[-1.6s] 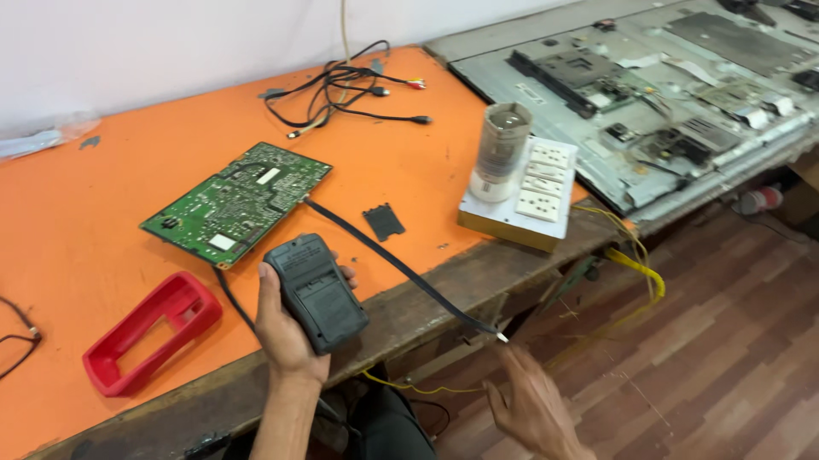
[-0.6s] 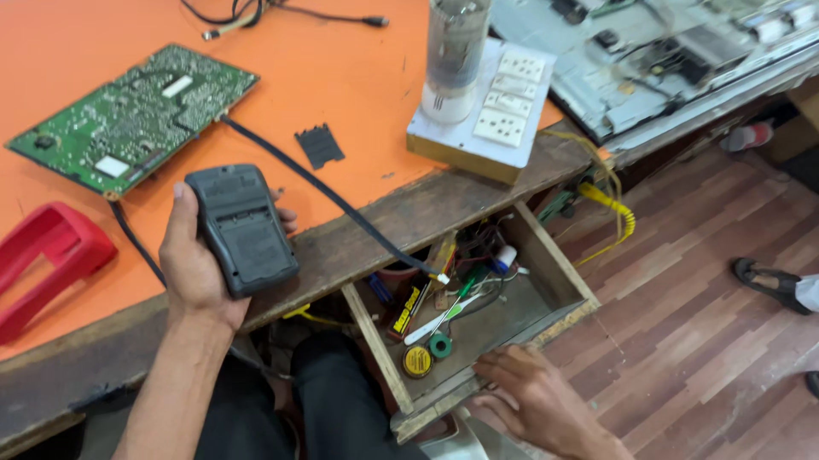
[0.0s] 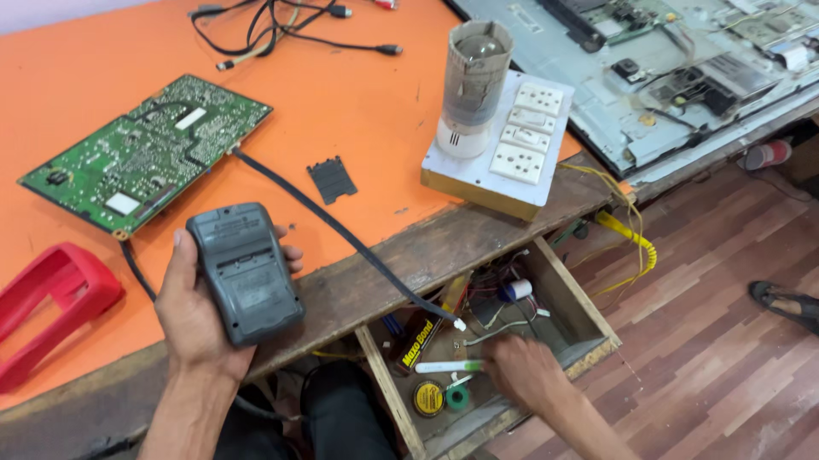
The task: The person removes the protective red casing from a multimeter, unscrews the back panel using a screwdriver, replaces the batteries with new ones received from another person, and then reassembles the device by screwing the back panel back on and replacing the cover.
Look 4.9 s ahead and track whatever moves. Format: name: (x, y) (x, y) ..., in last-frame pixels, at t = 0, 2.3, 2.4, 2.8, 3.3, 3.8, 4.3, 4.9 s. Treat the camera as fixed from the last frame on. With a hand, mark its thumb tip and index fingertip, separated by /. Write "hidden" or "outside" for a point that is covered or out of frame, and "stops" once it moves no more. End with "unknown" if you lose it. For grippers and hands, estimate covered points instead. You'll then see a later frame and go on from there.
dark grey multimeter: (246, 272) (144, 287) (245, 294) (244, 275) (235, 260) stops
green-handled screwdriver: hidden outside outside (556, 306) (241, 321) (196, 332) (200, 333) (228, 329)
black battery cover: (234, 234) hidden hidden (230, 236) (223, 222) stops
white and green stick tool: (449, 367) hidden (434, 383) (434, 383) hidden hidden hidden hidden
left hand: (173, 231)/(253, 215) (229, 210)/(286, 196) (210, 222)/(272, 206) (185, 223)/(253, 202) (175, 211)/(239, 188) (175, 213)/(238, 189) stops
right hand: (488, 363)/(499, 358) outside unknown

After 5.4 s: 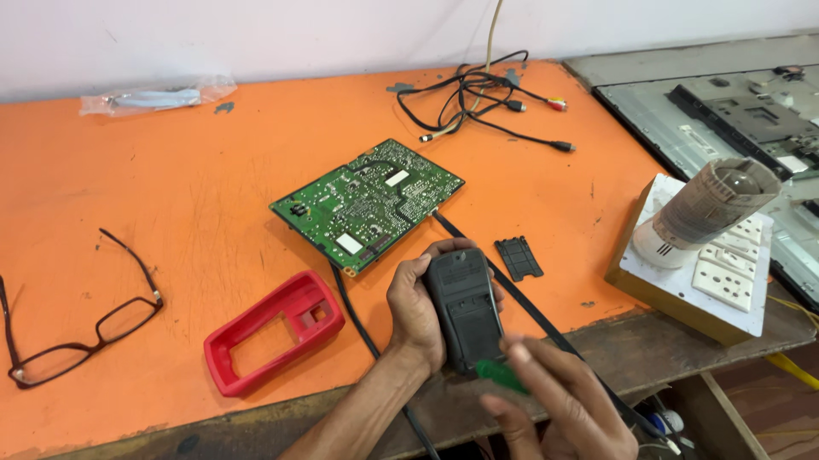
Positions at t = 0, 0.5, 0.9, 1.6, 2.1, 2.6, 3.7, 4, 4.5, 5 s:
green-handled screwdriver: (494, 373) (483, 374) (484, 380) (476, 390) (519, 380) (515, 245) (496, 232) (500, 228) (494, 231) (496, 225)
right hand: (503, 386)/(518, 353) (491, 392)/(507, 356) (473, 396)/(501, 355) (486, 402)/(496, 362) (518, 374)/(529, 347) (506, 242)/(542, 191) (478, 244)/(493, 186) (495, 236)/(510, 178) (491, 240)/(503, 188) (504, 227)/(516, 178)

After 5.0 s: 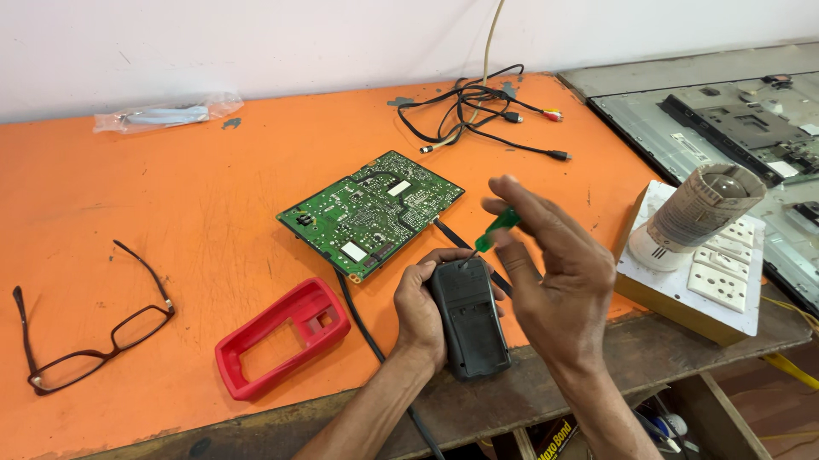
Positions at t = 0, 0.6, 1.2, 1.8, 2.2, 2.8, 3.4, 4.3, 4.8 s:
dark grey multimeter: (470, 317) (471, 315) (473, 316) (472, 317) (472, 317) (469, 319) (469, 319) (466, 320) (454, 308)
green-handled screwdriver: (494, 231) (507, 231) (544, 230) (519, 250) (509, 257) (507, 262) stops
black battery cover: (463, 281) (463, 280) (465, 280) (464, 280) (463, 281) (456, 280) (479, 267) (514, 248) (514, 248)
right hand: (501, 233)/(512, 187) (507, 226)/(527, 178) (543, 214)/(532, 191) (501, 242)/(503, 240) (509, 248)/(498, 243) (470, 272)/(460, 259) (467, 280)/(479, 269) (497, 284)/(492, 275) (467, 283)/(474, 277)

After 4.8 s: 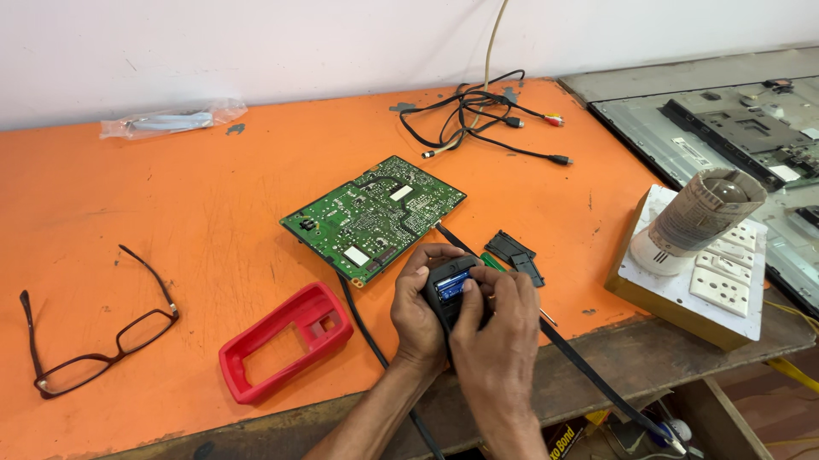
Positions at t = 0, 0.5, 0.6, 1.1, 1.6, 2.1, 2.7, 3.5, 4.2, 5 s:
dark grey multimeter: (453, 310) (454, 304) (456, 309) (464, 313) (468, 316) (460, 314) (460, 303) (460, 314) (470, 317) (446, 313)
blue and white battery: (452, 281) (443, 280) (460, 276) (556, 275) (538, 313) hidden hidden hidden (690, 416) (716, 423)
blue and white battery: (452, 291) (442, 289) (448, 289) (456, 286) (461, 289) (461, 291) (462, 289) (467, 297) (649, 373) (722, 370)
left hand: (424, 270)/(457, 256) (418, 270)/(446, 251) (418, 270)/(447, 252) (424, 268)/(456, 251) (426, 272)/(460, 255) (425, 276)/(457, 256) (426, 275)/(456, 257) (426, 276)/(457, 258) (431, 275)/(461, 255) (410, 272)/(431, 256)
right hand: (466, 286)/(473, 279) (462, 276)/(472, 278) (492, 272)/(496, 269) (568, 275)/(555, 267) (521, 290)/(508, 282) (476, 306)/(482, 286) (450, 305)/(484, 278) (474, 307)/(479, 293) (647, 369)/(650, 357) (757, 376)/(724, 349)

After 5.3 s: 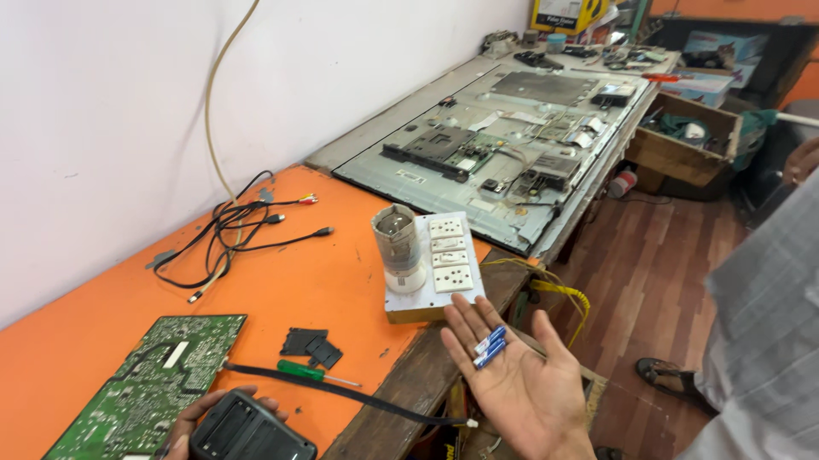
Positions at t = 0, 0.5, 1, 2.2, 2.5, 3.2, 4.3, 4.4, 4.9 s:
dark grey multimeter: (250, 434) (224, 448) (249, 445) (246, 439) (241, 435) (218, 408) (240, 360) (242, 359) (247, 360)
blue and white battery: (490, 354) (553, 314) hidden hidden hidden hidden hidden hidden hidden
blue and white battery: (490, 340) (555, 301) hidden hidden hidden hidden hidden hidden hidden
left hand: (186, 428)/(241, 390) (172, 436)/(219, 407) (181, 431)/(217, 391) (187, 424)/(222, 385) (179, 421)/(217, 379) (158, 396)/(197, 359) (151, 384)/(185, 334) (150, 385)/(185, 335) (208, 385)/(191, 337)
right hand: (535, 314)/(475, 302) (638, 296)/(552, 266) (613, 278)/(542, 253) (330, 327)/(310, 329) (279, 325)/(272, 334) (230, 429)/(228, 342) (272, 362)/(230, 342) (276, 355)/(232, 343) (287, 353)/(241, 346)

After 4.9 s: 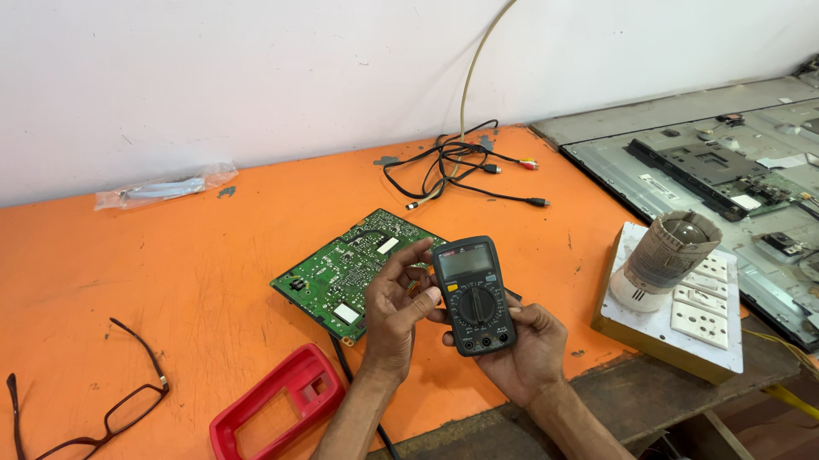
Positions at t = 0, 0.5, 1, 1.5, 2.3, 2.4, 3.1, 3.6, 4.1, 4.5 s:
dark grey multimeter: (473, 295) (469, 299) (468, 303) (461, 300) (428, 323) (428, 323) (414, 312) (440, 338) stops
black battery cover: (500, 293) (500, 293) (500, 293) (500, 293) (500, 293) (500, 293) (500, 293) (500, 287) (479, 282) (471, 286)
left hand: (436, 300)/(432, 248) (458, 310)/(440, 248) (452, 300)/(441, 251) (443, 291)/(433, 242) (380, 268)/(441, 251) (382, 268)/(442, 252) (369, 268)/(424, 243) (414, 283)/(448, 270) (451, 283)/(450, 270) (447, 282)/(448, 274)
right hand: (517, 310)/(465, 278) (510, 298)/(464, 283) (510, 283)/(460, 283) (477, 306)/(454, 283) (462, 319)/(469, 273) (461, 320)/(468, 273) (543, 294)/(548, 276) (493, 294)/(509, 280) (486, 281)/(492, 250) (478, 283)/(483, 255)

